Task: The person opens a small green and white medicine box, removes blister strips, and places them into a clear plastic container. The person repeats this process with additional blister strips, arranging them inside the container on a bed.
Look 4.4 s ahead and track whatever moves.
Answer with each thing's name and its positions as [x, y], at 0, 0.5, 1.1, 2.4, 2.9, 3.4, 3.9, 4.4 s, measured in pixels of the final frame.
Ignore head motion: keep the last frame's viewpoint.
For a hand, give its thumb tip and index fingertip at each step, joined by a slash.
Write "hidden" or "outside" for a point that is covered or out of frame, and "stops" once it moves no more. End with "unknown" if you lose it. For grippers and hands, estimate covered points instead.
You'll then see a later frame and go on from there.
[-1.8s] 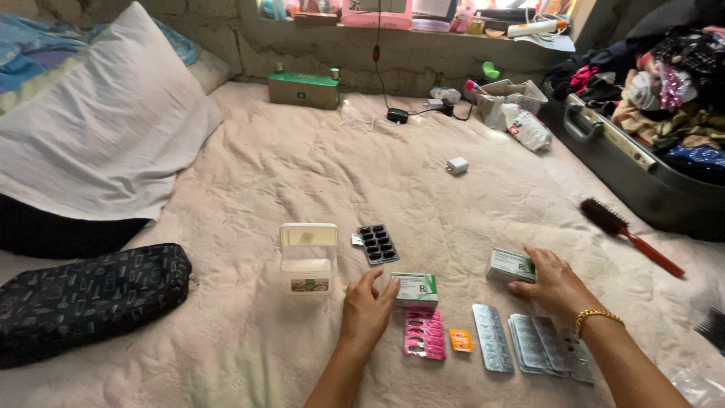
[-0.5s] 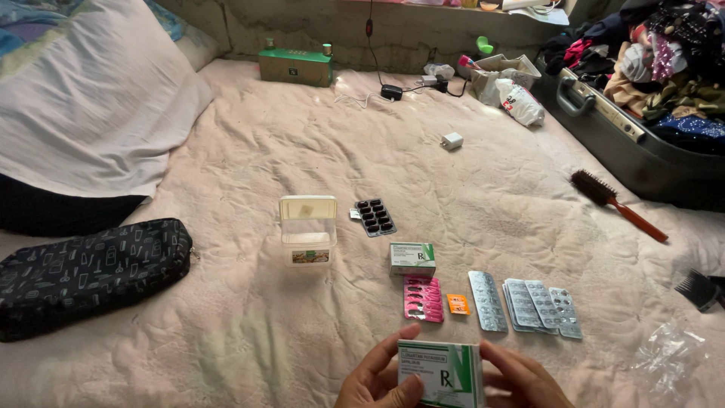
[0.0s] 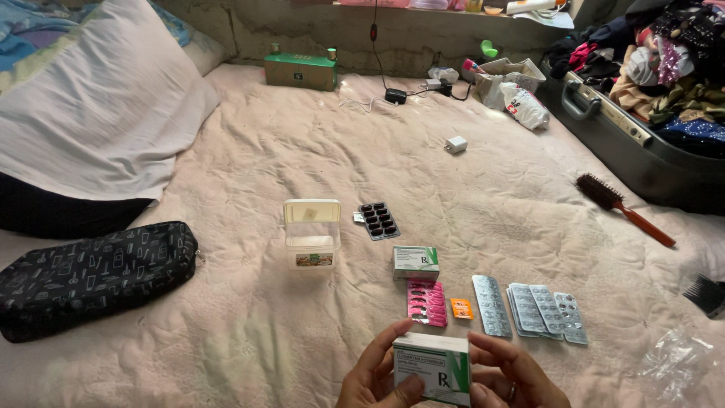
green and white medicine box: [432, 367] [447, 356] [446, 356] [453, 375] [428, 341] [430, 344] [431, 341] [433, 347]
left hand: [420, 377]/[406, 320] [440, 383]/[409, 320] [456, 387]/[432, 332] [432, 354]/[435, 355] [408, 335]/[411, 312] [408, 335]/[411, 308] [418, 342]/[409, 309] [421, 347]/[416, 315]
right hand: [469, 384]/[472, 337] [477, 364]/[476, 323] [465, 359]/[458, 324] [463, 345]/[456, 323] [456, 358]/[460, 314] [457, 357]/[459, 322] [464, 352]/[458, 314] [462, 350]/[459, 326]

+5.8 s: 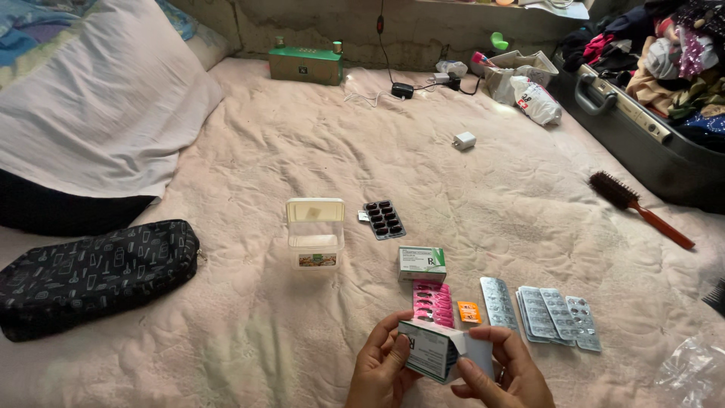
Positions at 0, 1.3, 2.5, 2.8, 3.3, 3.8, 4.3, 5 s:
green and white medicine box: [432, 349] [426, 338] [432, 346] [427, 343] [434, 349] [438, 359] [492, 352] [442, 321]
left hand: [403, 335]/[410, 313] [401, 332]/[406, 317] [411, 340]/[412, 323] [406, 338]/[409, 322] [413, 343]/[415, 324] [420, 349]/[421, 327] [525, 406]/[500, 316] [425, 334]/[429, 305]
right hand: [461, 357]/[471, 330] [457, 376]/[467, 341] [453, 376]/[461, 322] [460, 378]/[460, 344] [461, 375]/[468, 322] [465, 384]/[462, 328] [507, 353]/[469, 332] [493, 354]/[494, 317]

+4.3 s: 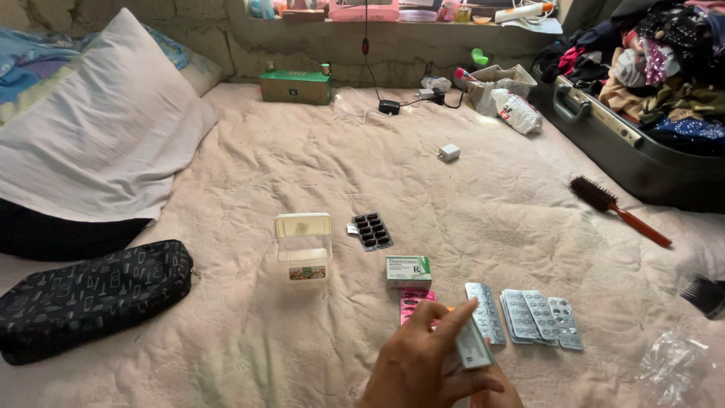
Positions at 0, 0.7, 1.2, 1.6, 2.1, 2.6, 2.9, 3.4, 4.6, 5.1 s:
green and white medicine box: [471, 345] [425, 317] [410, 331] [406, 336] [399, 342] [401, 345] [402, 348] [387, 347] stops
clear plastic container: [305, 262] [305, 262] [305, 262] [305, 262] [305, 262] [305, 262] [305, 262] [305, 262] [471, 378] [489, 369]
white plastic lid: [302, 224] [302, 224] [302, 224] [302, 224] [302, 224] [302, 224] [302, 224] [302, 224] [506, 352] [573, 270]
left hand: [494, 387]/[470, 306] [404, 328]/[409, 301] [389, 342]/[393, 314] [391, 350]/[390, 322] [384, 352]/[383, 328] [390, 357]/[386, 330] [401, 361]/[389, 333] [343, 269]/[288, 239] [458, 377]/[448, 378] [468, 375]/[460, 381]
right hand: [487, 346]/[453, 329] [473, 347]/[475, 313] [442, 355]/[446, 316] [436, 361]/[440, 345] [436, 361]/[442, 355] [433, 375]/[433, 357] [437, 373]/[438, 357] [455, 356]/[458, 349] [498, 379]/[501, 354] [565, 299]/[583, 306]

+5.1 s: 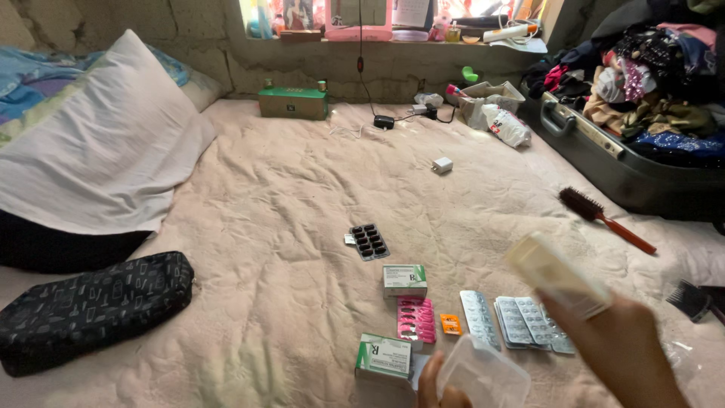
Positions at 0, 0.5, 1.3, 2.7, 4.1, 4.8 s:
green and white medicine box: [384, 357] [384, 357] [381, 360] [339, 338] [344, 338] [343, 334]
clear plastic container: [483, 376] [488, 369] [490, 363] [406, 335] [403, 342] [403, 342]
white plastic lid: [557, 277] [605, 310] [594, 312] stops
silver blister strip of white pills: hidden hidden hidden hidden [391, 333] [402, 350]
left hand: [463, 383]/[455, 389] [474, 392]/[469, 373] [381, 387]/[362, 336] [346, 361]/[313, 311] [354, 354]/[326, 321] [357, 348]/[320, 314]
right hand: [551, 305]/[569, 311] [611, 348]/[635, 305] [417, 379]/[416, 365] [388, 385]/[387, 344] [428, 323]/[423, 312] [412, 332]/[411, 300]

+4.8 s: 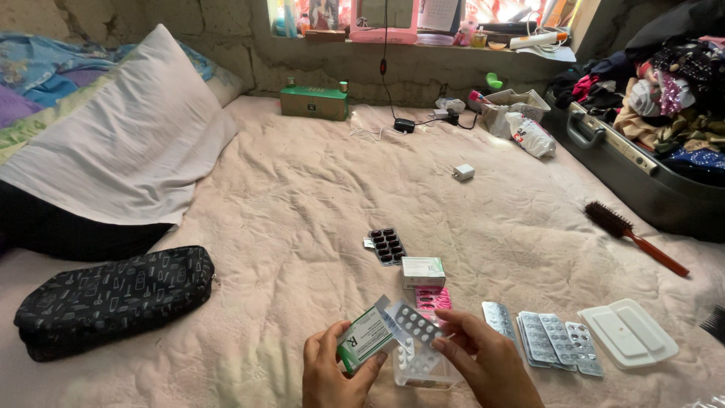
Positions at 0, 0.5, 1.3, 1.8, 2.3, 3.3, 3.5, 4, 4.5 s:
green and white medicine box: [366, 339] [348, 330] [329, 336] [329, 336] [329, 336] [332, 334] [331, 335] [331, 334] [326, 333]
silver blister strip of white pills: [417, 324] [454, 323] [470, 331] [469, 331] [461, 335] [417, 366] [411, 363] [417, 365] [428, 370]
silver blister strip of white pills: [425, 362] [425, 362] [446, 361] [438, 369] [431, 371] hidden hidden hidden hidden
left hand: [381, 354]/[344, 317] [364, 349]/[344, 310] [419, 368]/[421, 351] [413, 360]/[421, 355] [413, 339]/[424, 341] [345, 363]/[305, 313] [340, 363]/[304, 314] [333, 358]/[305, 313] [326, 357]/[294, 316]
right hand: [439, 342]/[439, 309] [475, 335]/[471, 315] [490, 350]/[488, 331] [490, 350]/[487, 331] [482, 345]/[477, 325] [427, 364]/[434, 363] [411, 371]/[429, 372] [410, 403]/[425, 360] [418, 377]/[419, 337]

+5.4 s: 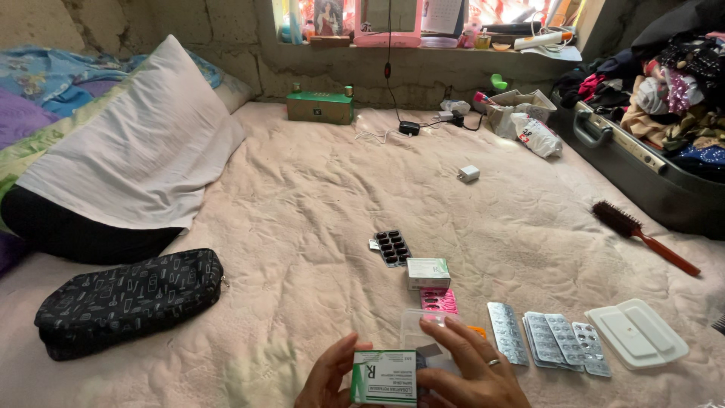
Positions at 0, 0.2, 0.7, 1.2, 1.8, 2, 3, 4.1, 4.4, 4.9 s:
green and white medicine box: [385, 377] [390, 377] [389, 376] [379, 369] [338, 340] [337, 343] [333, 342] [333, 342] [333, 342] [345, 338]
clear plastic container: [426, 333] [426, 333] [426, 333] [426, 333] [426, 333] [426, 333] [426, 333] [461, 355] [460, 356] [442, 352]
silver blister strip of white pills: hidden hidden hidden [429, 377] [469, 325] [465, 332] [443, 338] [449, 362] [449, 363] [430, 355]
left hand: [371, 394]/[353, 335] [371, 391]/[359, 339] [357, 388]/[359, 345] [374, 389]/[350, 334] [331, 367]/[312, 322] [345, 362]/[322, 318] [415, 350]/[416, 341] [430, 359]/[432, 358] [431, 363]/[436, 358] [337, 345]/[334, 313]
right hand: [418, 398]/[422, 381] [421, 390]/[419, 371] [432, 396]/[434, 377] [439, 381]/[439, 371] [480, 336]/[485, 330] [476, 342]/[477, 339] [500, 335]/[492, 326] [462, 379]/[467, 347] stops

